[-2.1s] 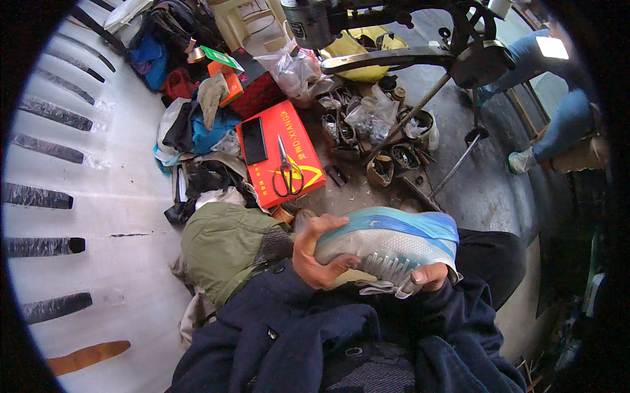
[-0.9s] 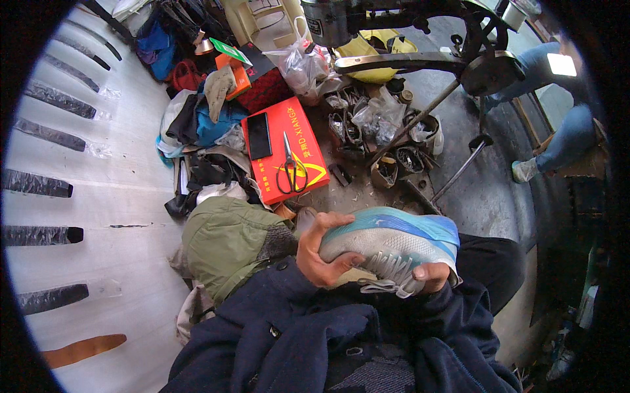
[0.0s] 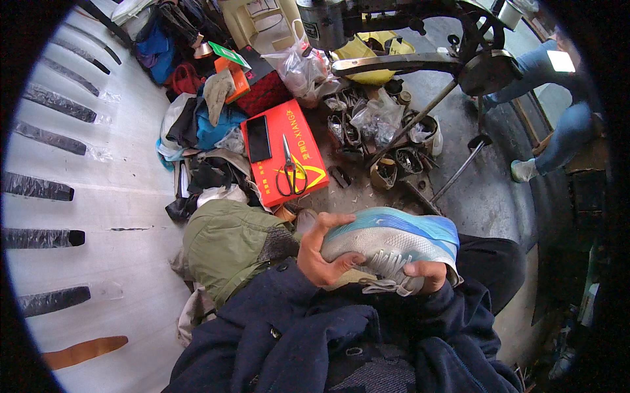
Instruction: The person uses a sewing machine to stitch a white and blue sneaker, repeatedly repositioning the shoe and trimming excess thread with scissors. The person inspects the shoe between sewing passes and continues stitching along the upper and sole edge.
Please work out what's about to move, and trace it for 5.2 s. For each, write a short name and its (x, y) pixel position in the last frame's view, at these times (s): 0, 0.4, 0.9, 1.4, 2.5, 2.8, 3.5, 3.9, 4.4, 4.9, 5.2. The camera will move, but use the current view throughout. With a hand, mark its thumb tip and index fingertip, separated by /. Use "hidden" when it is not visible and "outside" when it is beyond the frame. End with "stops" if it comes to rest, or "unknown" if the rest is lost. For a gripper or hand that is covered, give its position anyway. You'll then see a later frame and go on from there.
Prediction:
white and blue sneaker: (390, 248) (390, 248) (389, 246) (366, 178) (303, 101) (299, 97) (310, 96) (323, 101) (333, 109) (330, 106) (331, 102)
left hand: (364, 260)/(350, 218) (363, 257)/(350, 219) (365, 251)/(354, 215) (328, 210)/(309, 179) (281, 142)/(255, 119) (280, 122)/(260, 99) (283, 116)/(264, 92) (301, 121)/(275, 94) (325, 138)/(289, 107) (324, 144)/(287, 113) (327, 146)/(287, 115)
right hand: (416, 270)/(386, 218) (416, 273)/(385, 219) (409, 265)/(387, 221) (380, 196)/(367, 188) (320, 113)/(316, 119) (336, 102)/(322, 104) (344, 101)/(335, 103) (361, 110)/(342, 105) (370, 115)/(351, 110) (356, 111)/(337, 108) (358, 107)/(334, 101)

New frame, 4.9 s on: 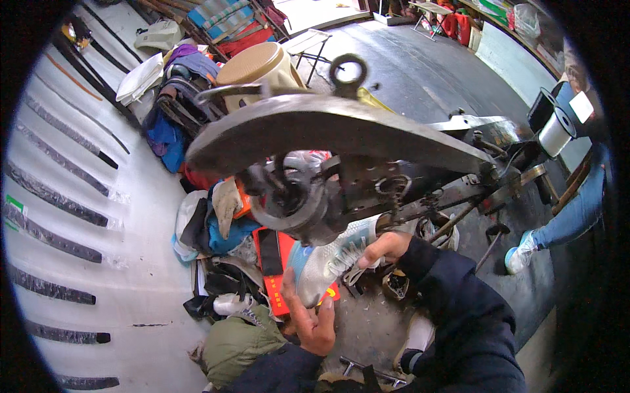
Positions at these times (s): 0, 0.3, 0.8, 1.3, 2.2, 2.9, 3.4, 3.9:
white and blue sneaker: (333, 257) (333, 258) (338, 256) (347, 251) (364, 244) (373, 242) (373, 241) (369, 236)
left hand: (325, 301)/(288, 269) (327, 307)/(288, 273) (314, 292)/(288, 255) (311, 277)/(291, 242) (332, 251)/(328, 233) (340, 247)/(333, 228) (341, 243)/(333, 225) (342, 237)/(334, 222)
right hand: (360, 262)/(342, 252) (360, 266)/(337, 253) (364, 261)/(342, 248) (380, 256)/(354, 238) (407, 250)/(373, 229) (415, 247)/(383, 230) (414, 245)/(382, 226) (394, 243)/(382, 230)

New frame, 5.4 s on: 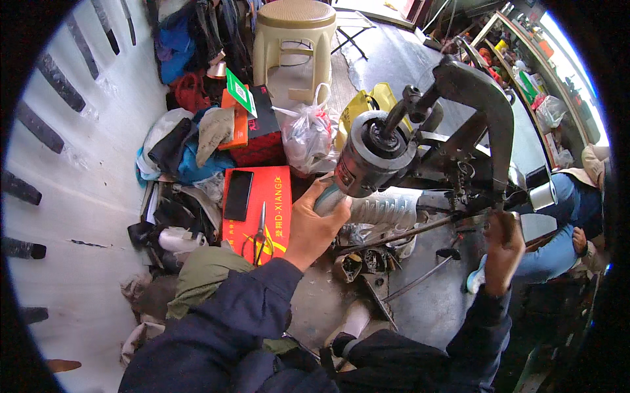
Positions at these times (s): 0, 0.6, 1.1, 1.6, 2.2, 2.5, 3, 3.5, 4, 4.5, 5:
sewing machine's metal hand-crank wheel: (495, 203) (489, 221) stops
right hand: (495, 217)/(496, 213) (507, 232)/(506, 233) (446, 238)/(449, 225) (378, 194)/(385, 181) (466, 236)/(471, 229) (457, 234)/(455, 238) (503, 230)/(502, 226) (507, 229)/(506, 224) (509, 228)/(509, 226) (509, 228)/(505, 229) (487, 233)/(485, 227)

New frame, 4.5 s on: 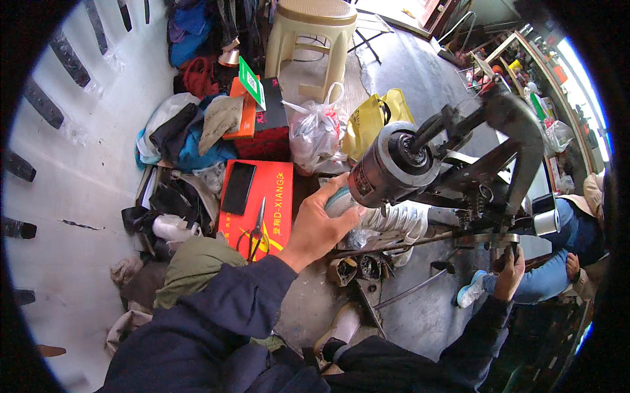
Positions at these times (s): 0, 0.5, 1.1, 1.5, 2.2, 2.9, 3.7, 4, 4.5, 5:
white and blue sneaker: (381, 217) (380, 217) (377, 216) (377, 216) (371, 214) (368, 215) (372, 218) stops
left hand: (362, 211)/(356, 178) (362, 211)/(362, 187) (368, 229)/(344, 162) (341, 208)/(339, 176) (310, 173)/(322, 169) (324, 182)/(343, 182) (334, 190)/(352, 183) (334, 190)/(349, 181) (319, 190)/(332, 175) (321, 190)/(331, 180)
right hand: (507, 248)/(503, 248) (486, 251)/(484, 245) (449, 253)/(451, 248) (447, 254)/(451, 243) (490, 249)/(490, 248) (500, 248)/(498, 245) (463, 255)/(465, 248) (499, 249)/(496, 247) (447, 254)/(448, 248) (489, 250)/(488, 243)

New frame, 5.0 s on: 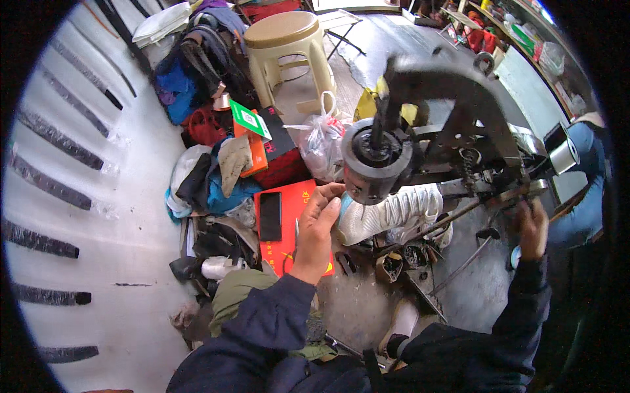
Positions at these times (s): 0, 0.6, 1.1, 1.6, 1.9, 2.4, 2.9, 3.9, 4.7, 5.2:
left hand: (334, 199)/(342, 187) (379, 224)/(361, 183) (379, 226)/(367, 187) (385, 227)/(368, 185) (388, 227)/(357, 163) (383, 218)/(350, 162) (332, 204)/(337, 193) (355, 223)/(337, 160) (379, 227)/(353, 171) (381, 218)/(348, 168)
right hand: (522, 204)/(519, 198) (482, 220)/(481, 216) (529, 201)/(528, 203) (540, 197)/(537, 192) (497, 217)/(496, 212) (484, 218)/(484, 214) (530, 199)/(528, 196) (536, 200)/(537, 198) (537, 198)/(533, 197) (485, 220)/(484, 215)

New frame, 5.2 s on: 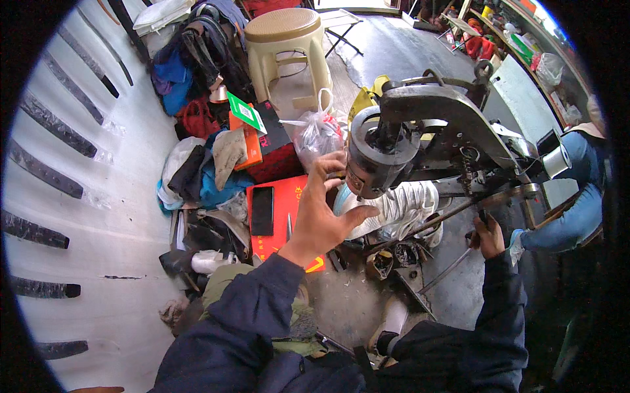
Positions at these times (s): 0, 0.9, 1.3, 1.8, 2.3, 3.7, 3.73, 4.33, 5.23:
left hand: (378, 213)/(348, 163) (364, 222)/(356, 181) (359, 211)/(348, 168) (341, 215)/(351, 198) (363, 209)/(352, 165) (374, 217)/(346, 171) (374, 219)/(348, 173) (352, 206)/(341, 177) (350, 204)/(349, 177)
right hand: (476, 221)/(475, 216) (489, 213)/(486, 211) (506, 212)/(505, 208) (478, 217)/(476, 216) (525, 205)/(524, 202) (477, 218)/(475, 220) (478, 218)/(475, 220) (487, 217)/(488, 214) (516, 205)/(515, 205)

